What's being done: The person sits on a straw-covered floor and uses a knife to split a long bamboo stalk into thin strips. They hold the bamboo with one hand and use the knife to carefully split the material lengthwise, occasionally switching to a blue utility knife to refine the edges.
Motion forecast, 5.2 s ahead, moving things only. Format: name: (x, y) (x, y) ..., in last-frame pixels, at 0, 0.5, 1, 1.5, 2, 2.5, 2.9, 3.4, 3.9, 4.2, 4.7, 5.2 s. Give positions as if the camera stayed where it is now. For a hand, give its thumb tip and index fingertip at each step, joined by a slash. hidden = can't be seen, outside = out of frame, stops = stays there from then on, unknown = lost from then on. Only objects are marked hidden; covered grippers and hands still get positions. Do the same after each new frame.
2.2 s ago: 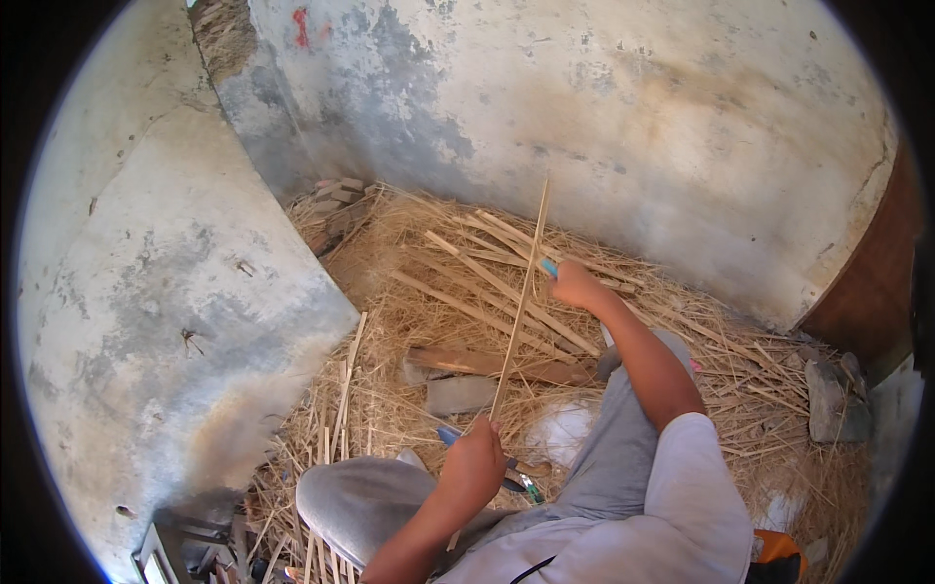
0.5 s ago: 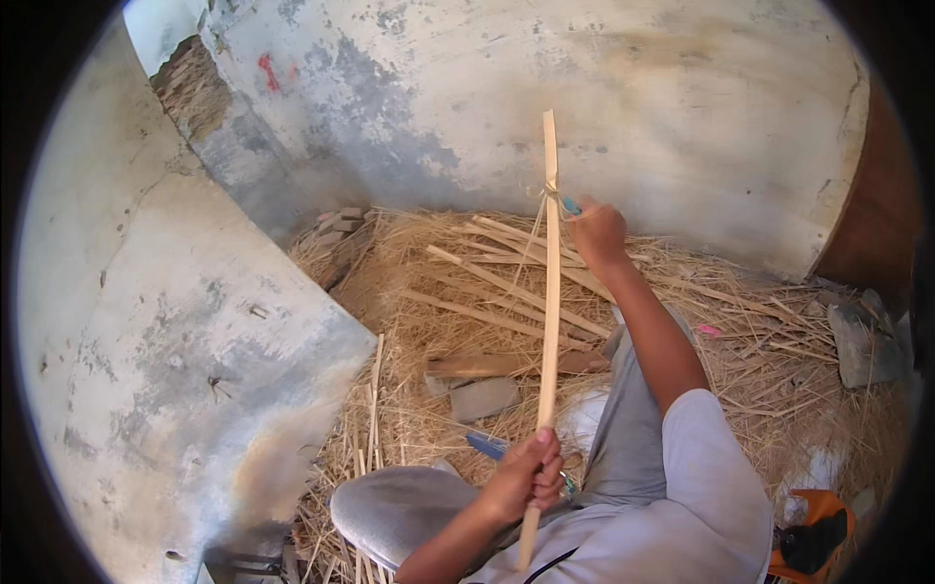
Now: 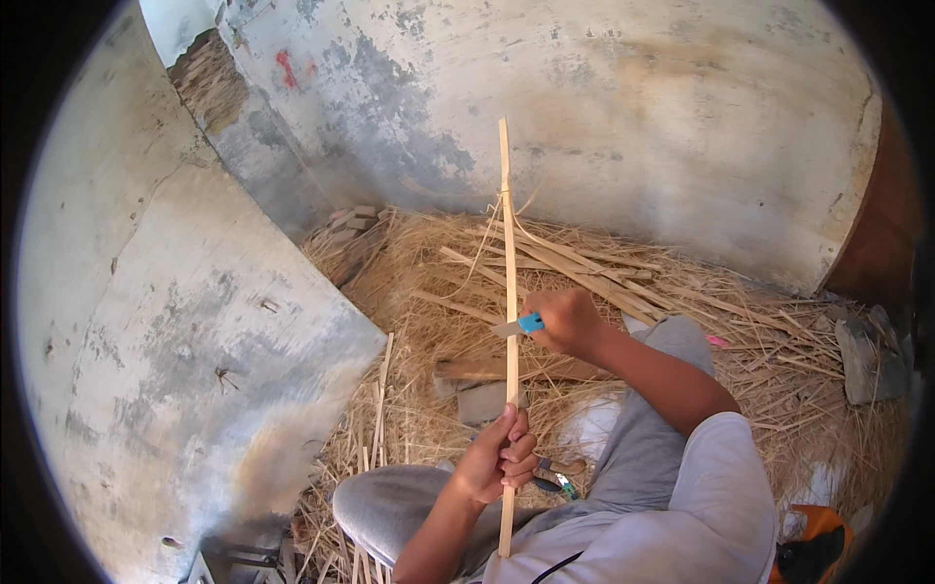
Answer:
long bamboo strip: (513, 343) (540, 363) (451, 386) (427, 410) (392, 379) (391, 370) (369, 373) (380, 375) (373, 388) (373, 394) (374, 382) (369, 384)
blue utility knife: (532, 323) (568, 238) (560, 413) (578, 438) stops
long narrow dark blade: hidden hidden (509, 456) (502, 454) (497, 444) (484, 344) (472, 401) (486, 390) (437, 384) (434, 396) (471, 400) (427, 397)
left hand: (507, 405)/(511, 437) (521, 406)/(518, 434) (459, 409)/(459, 391) (407, 396)/(431, 400) (404, 379)/(407, 367) (376, 341)/(376, 318) (350, 351)/(357, 339) (368, 348)/(374, 345) (307, 378)/(325, 366) (317, 369)/(339, 363) (321, 364)/(351, 377) (304, 369)/(339, 385)
right hand: (530, 313)/(538, 313) (571, 250)/(579, 257) (579, 416)/(580, 409) (540, 487)/(543, 481) (534, 457)/(543, 447) (529, 361)/(542, 361) (475, 413)/(486, 407) (488, 409)/(497, 406) (461, 433)/(472, 428) (460, 443)/(470, 437) (478, 433)/(487, 427) (469, 443)/(473, 434)

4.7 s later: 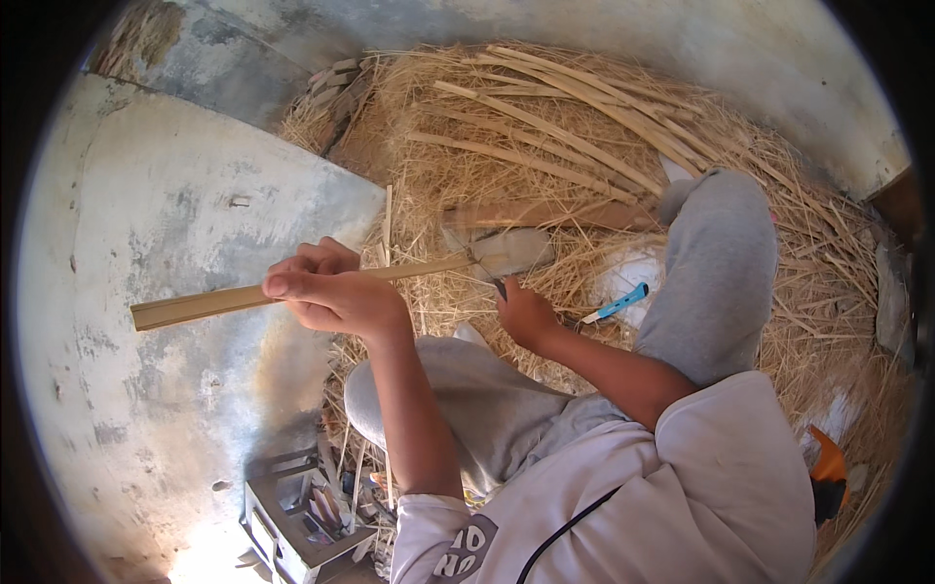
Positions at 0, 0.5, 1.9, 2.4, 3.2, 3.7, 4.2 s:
long narrow dark blade: (485, 270) (427, 271) (476, 260) (483, 268) (440, 266) (488, 290) (512, 294)
right hand: (498, 298)/(508, 288) (488, 311)/(492, 299) (506, 293)/(516, 290) (516, 297)/(523, 292) (483, 305)/(497, 304) (507, 301)/(519, 301) (519, 300)/(530, 305)

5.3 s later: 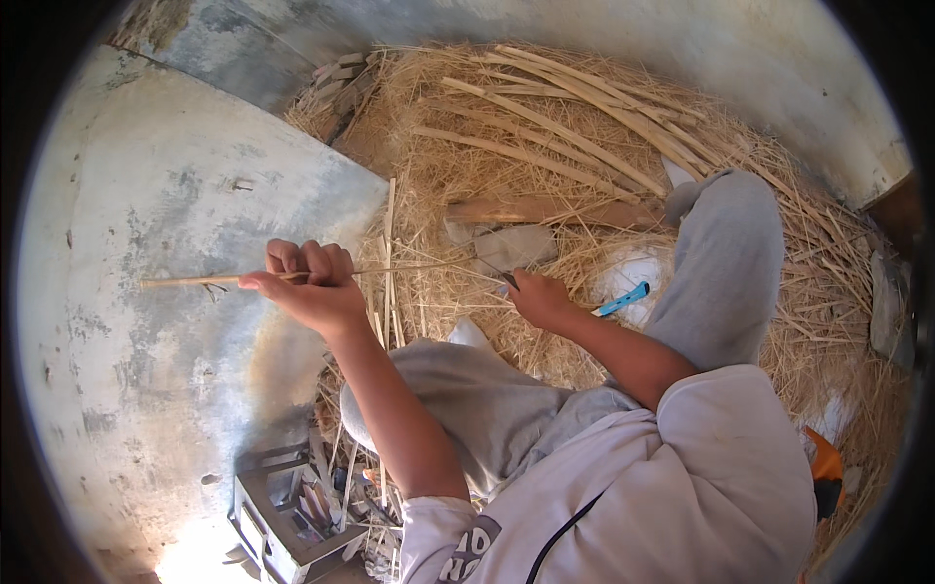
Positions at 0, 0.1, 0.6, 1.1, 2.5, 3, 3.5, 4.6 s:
long narrow dark blade: (495, 272) (469, 263) (482, 260) (491, 263) (502, 288) (480, 276) (513, 279) (502, 285)
left hand: (230, 289)/(293, 270) (228, 296)/(291, 273) (230, 297)/(292, 275) (225, 280)/(285, 257) (224, 274)/(277, 260) (221, 276)/(271, 267) (221, 268)/(272, 262) (234, 251)/(285, 260)
right hand: (503, 289)/(513, 283) (493, 292)/(504, 284) (510, 297)/(522, 292) (510, 291)/(521, 296) (516, 307)/(526, 302) (511, 308)/(521, 305) (526, 305)/(539, 318) (510, 299)/(522, 310)

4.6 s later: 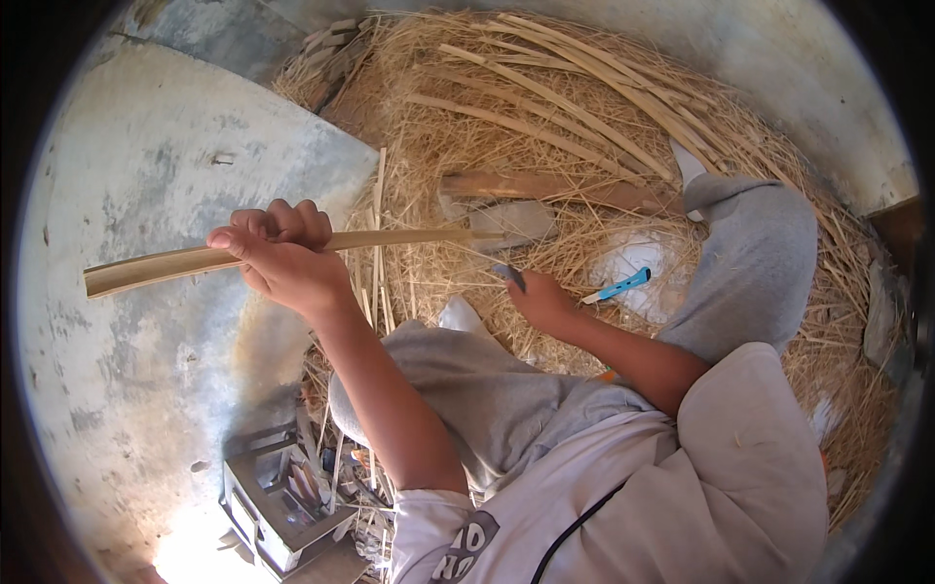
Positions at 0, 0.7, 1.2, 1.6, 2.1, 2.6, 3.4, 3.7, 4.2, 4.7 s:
long narrow dark blade: (503, 264) (510, 252) (485, 243) (484, 243) (504, 259) (463, 242) (478, 246) (481, 249) (537, 270) (525, 272)
left hand: (202, 239)/(264, 243) (190, 271)/(265, 245) (189, 261)/(266, 249) (188, 264)/(266, 245) (188, 266)/(265, 245) (189, 269)/(261, 248) (190, 273)/(263, 256) (188, 271)/(261, 254) (186, 266)/(261, 251) (187, 261)/(260, 250)
right hand: (511, 280)/(522, 291) (517, 280)/(528, 289) (499, 277)/(508, 290) (504, 281)/(517, 287) (511, 279)/(526, 283) (490, 276)/(501, 277) (511, 284)/(522, 282) (514, 290)/(525, 291) (542, 293)/(554, 297) (533, 291)/(544, 295)

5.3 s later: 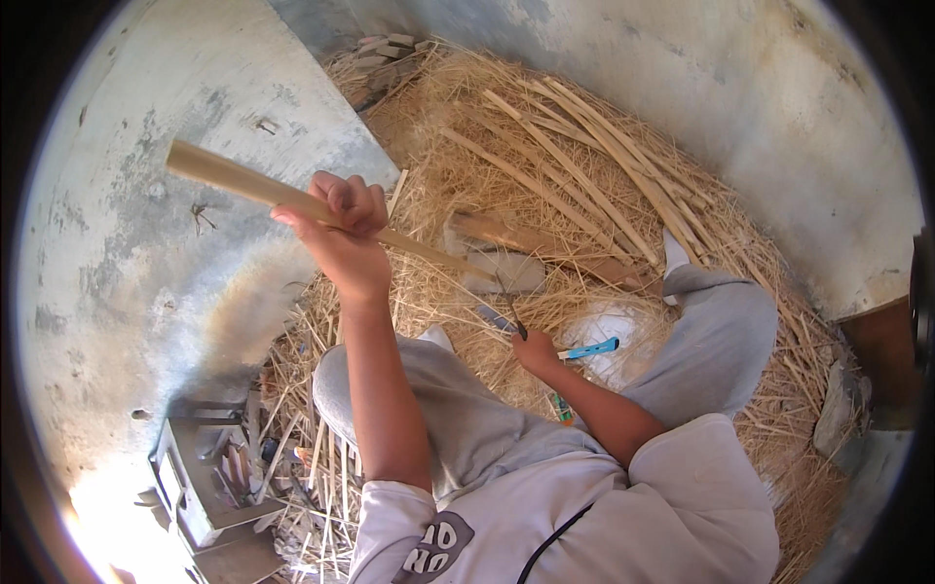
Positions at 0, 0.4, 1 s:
long narrow dark blade: (511, 307) (498, 290) (503, 290)
left hand: (264, 212)/(339, 212) (335, 202)/(367, 206) (342, 190)/(381, 213)
right hand: (515, 334)/(523, 348) (503, 318)/(514, 333) (508, 313)/(517, 324)

